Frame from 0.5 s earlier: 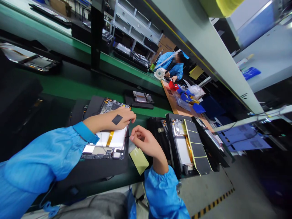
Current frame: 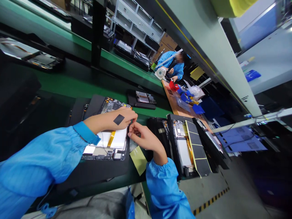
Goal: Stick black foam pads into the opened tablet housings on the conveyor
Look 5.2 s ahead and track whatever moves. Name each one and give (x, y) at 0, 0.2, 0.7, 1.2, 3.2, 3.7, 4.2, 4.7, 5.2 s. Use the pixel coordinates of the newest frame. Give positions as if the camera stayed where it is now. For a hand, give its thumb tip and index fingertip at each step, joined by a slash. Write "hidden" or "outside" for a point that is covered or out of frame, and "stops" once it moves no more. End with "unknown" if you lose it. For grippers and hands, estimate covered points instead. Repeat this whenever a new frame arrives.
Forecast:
opened tablet on black foam mat: (144, 98) (144, 98) (144, 98) (144, 98) hidden hidden hidden (137, 81) (108, 132)
small speaker module: hidden hidden hidden hidden hidden hidden hidden (135, 102) (125, 169)
black adhesive patch: (119, 119) (119, 119) (119, 120) (117, 118) hidden hidden hidden hidden outside
right hand: (129, 134)/(131, 134) (129, 133)/(129, 134) (127, 133)/(127, 127) (122, 144)/(126, 129) unknown

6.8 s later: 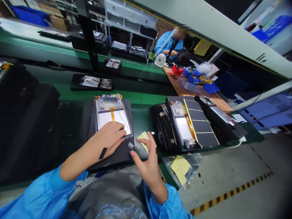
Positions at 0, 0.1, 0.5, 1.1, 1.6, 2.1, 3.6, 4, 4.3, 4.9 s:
small speaker module: (130, 146) (130, 146) (129, 142) (127, 134) (121, 132) (122, 132) (126, 135) stops
black adhesive strip: hidden hidden (135, 138) (120, 122) (115, 125) (117, 123) (137, 125) (131, 127) (135, 129) (127, 132)
black adhesive patch: (103, 153) (101, 155) (95, 156) (91, 155) (92, 155) (93, 153) (100, 164) (102, 164) (101, 166) (96, 168)
left hand: (123, 137)/(125, 137) (121, 137)/(124, 139) (120, 140)/(125, 138) (116, 137)/(121, 137) (115, 136)/(121, 137) (115, 136)/(122, 136) (120, 138)/(124, 135) (124, 139)/(128, 135) (124, 142)/(128, 138) (121, 144)/(124, 143)
right hand: (134, 151)/(148, 132) (132, 153)/(142, 135) (141, 141)/(147, 127) (127, 137)/(119, 123) (132, 134)/(116, 130) (124, 138)/(118, 125) (138, 134)/(139, 130) (141, 133)/(135, 131) (137, 132)/(138, 133) (127, 131)/(129, 133)

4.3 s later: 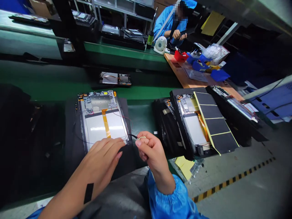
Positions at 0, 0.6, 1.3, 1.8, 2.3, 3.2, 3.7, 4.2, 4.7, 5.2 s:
black adhesive strip: (133, 136) (123, 139) (124, 139) (122, 140) (122, 140) (122, 140) (122, 140) (122, 140) hidden hidden
black adhesive patch: (89, 193) (83, 195) (88, 185) (77, 175) (90, 173) (83, 177) (70, 200) (95, 168) (112, 145) (125, 129)
left hand: (120, 153)/(126, 146) (116, 156)/(121, 153) (117, 149)/(125, 139) (113, 149)/(121, 143) (116, 151)/(125, 141) (92, 168)/(112, 140) (86, 168)/(105, 140) (75, 166)/(92, 145) (121, 122)/(128, 118) (122, 108)/(120, 112)
right hand: (136, 141)/(137, 140) (124, 138)/(127, 139) (121, 137)/(131, 133) (125, 154)/(123, 142) (121, 158)/(110, 150) (73, 197)/(60, 199) (67, 212)/outside outside (139, 134)/(145, 122) (129, 140)/(127, 129)

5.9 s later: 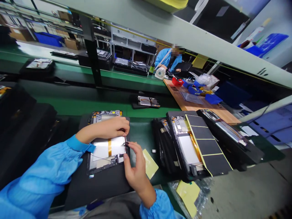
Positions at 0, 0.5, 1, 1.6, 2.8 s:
black adhesive patch: (125, 144) (123, 142) (124, 142) (121, 134) hidden
left hand: (127, 134)/(124, 137) (123, 133)/(125, 140) (119, 134)/(120, 141) (118, 130)/(119, 135) (117, 129)/(117, 132)
right hand: (128, 155)/(128, 146) (127, 155)/(124, 144) (127, 151)/(126, 144) (125, 140)/(123, 141) (118, 158)/(119, 141)

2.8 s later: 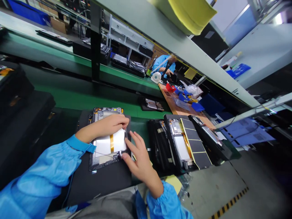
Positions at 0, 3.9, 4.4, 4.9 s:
opened tablet on black foam mat: (154, 105) (138, 103) (125, 128) (103, 146)
left hand: (122, 126)/(121, 129) (90, 133)/(82, 116) (79, 143)/(72, 128) (74, 152)/(69, 134)
right hand: (121, 154)/(122, 137) (145, 107)/(143, 101) (135, 129)/(130, 122) (117, 144)/(118, 137)

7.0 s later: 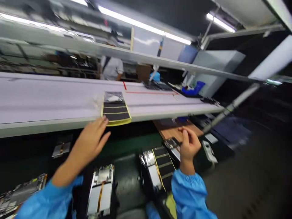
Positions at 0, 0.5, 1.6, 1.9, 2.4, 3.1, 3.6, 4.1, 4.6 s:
yellow-backed sheet of black foam pads: (165, 166) (164, 168) (118, 180) (123, 191) (122, 196) (119, 197) (119, 198) (118, 202) (121, 201)
right hand: (185, 128)/(183, 126) (182, 173)/(180, 170) outside/(111, 210) (116, 217)/(110, 216) (114, 209)/(112, 209) (118, 206)/(113, 210) (120, 206)/(118, 207) (119, 207)/(116, 210) (121, 207)/(117, 210)

